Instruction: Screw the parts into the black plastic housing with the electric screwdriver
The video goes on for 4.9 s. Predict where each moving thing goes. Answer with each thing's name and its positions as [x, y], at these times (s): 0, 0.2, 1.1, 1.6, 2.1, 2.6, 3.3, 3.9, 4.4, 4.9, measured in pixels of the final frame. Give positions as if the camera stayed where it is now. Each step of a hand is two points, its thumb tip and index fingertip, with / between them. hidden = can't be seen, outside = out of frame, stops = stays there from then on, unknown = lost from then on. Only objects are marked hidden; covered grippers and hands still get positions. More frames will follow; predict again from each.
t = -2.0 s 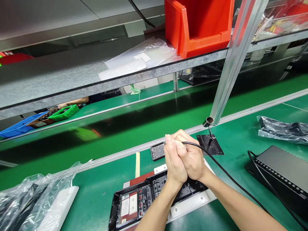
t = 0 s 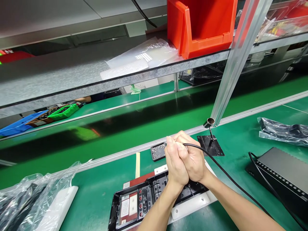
yellow corded electric screwdriver: [184, 158] [184, 158] [184, 158] [184, 157] [184, 157] [184, 157] [184, 157] [184, 157] [179, 161] [178, 164]
left hand: [168, 138]/[179, 156] [168, 138]/[180, 156] [168, 138]/[179, 156] [168, 138]/[180, 156] [169, 137]/[179, 155] [169, 138]/[181, 153] [171, 137]/[181, 153] [170, 136]/[188, 150] [167, 148]/[176, 140] [165, 220]/[156, 191]
right hand: [176, 143]/[175, 155] [176, 142]/[175, 156] [176, 142]/[175, 155] [177, 142]/[175, 155] [177, 142]/[177, 154] [176, 141]/[175, 154] [177, 141]/[175, 154] [177, 142]/[176, 154] [178, 141]/[178, 158] [179, 139]/[183, 158]

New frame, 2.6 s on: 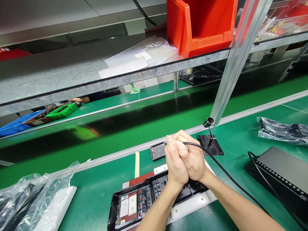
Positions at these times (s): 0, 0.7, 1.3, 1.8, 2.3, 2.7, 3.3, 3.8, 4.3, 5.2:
yellow corded electric screwdriver: [183, 157] [184, 157] [184, 156] [179, 161] [178, 164] [176, 162] stops
left hand: [169, 137]/[180, 153] [170, 137]/[181, 152] [170, 136]/[187, 149] [166, 147]/[176, 140] [165, 219]/[156, 191] [171, 222]/[162, 193] [171, 221]/[162, 193] [169, 221]/[162, 194] [170, 220]/[164, 194] [170, 221]/[165, 195]
right hand: [176, 141]/[175, 154] [177, 140]/[175, 154] [177, 141]/[175, 154] [178, 141]/[178, 158] [178, 139]/[183, 158] [180, 137]/[182, 155] [179, 139]/[182, 156] stops

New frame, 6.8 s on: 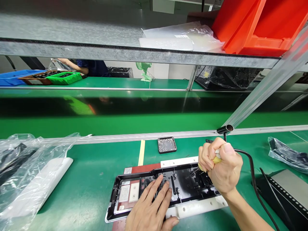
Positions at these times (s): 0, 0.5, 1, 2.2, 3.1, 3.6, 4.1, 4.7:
yellow corded electric screwdriver: [208, 162] [209, 163] [209, 162] [210, 162] [221, 159] [206, 179] [191, 184] [189, 186]
left hand: [178, 220]/[171, 191] [178, 220]/[172, 190] [179, 220]/[171, 191] [179, 216]/[172, 191] [178, 215]/[172, 191] [171, 206]/[173, 191] stops
right hand: [222, 140]/[215, 160] [222, 139]/[215, 159] [221, 139]/[216, 158] [222, 139]/[214, 159] [231, 134]/[231, 156] [223, 148]/[222, 176] [198, 155]/[202, 183] [193, 160]/[194, 186]

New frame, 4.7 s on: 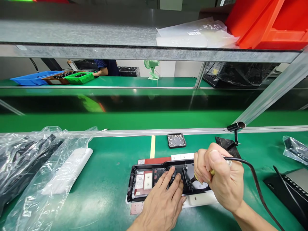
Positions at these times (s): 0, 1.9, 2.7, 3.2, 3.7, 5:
yellow corded electric screwdriver: [206, 173] [210, 176] [215, 176] [214, 173] [210, 173] [213, 174]
left hand: [184, 196]/[184, 181] [200, 146]/[212, 156] [197, 148]/[209, 160] [198, 146]/[204, 163] [193, 147]/[201, 162] [196, 148]/[200, 166]
right hand: [209, 150]/[210, 174] [210, 154]/[184, 152] [204, 153]/[189, 164] [203, 152]/[190, 166] [204, 154]/[188, 163] [204, 154]/[191, 166]

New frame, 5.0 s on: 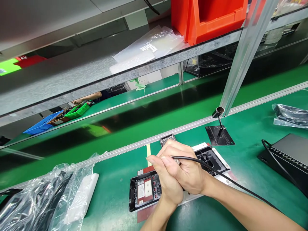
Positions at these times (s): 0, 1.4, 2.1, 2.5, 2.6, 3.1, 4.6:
left hand: [150, 155]/[172, 165] [151, 154]/[176, 158] [152, 155]/[175, 160] [152, 156]/[176, 160] [152, 155]/[176, 159] [153, 155]/[177, 158] [155, 154]/[178, 155]

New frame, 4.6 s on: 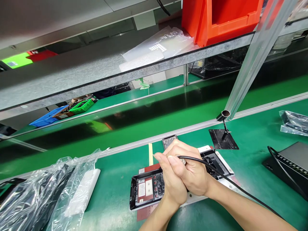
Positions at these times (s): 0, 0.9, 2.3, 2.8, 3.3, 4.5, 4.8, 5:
left hand: [161, 154]/[182, 156] [160, 153]/[183, 159] [161, 154]/[185, 158] [159, 154]/[179, 163] [160, 154]/[179, 163] [160, 155]/[181, 161] stops

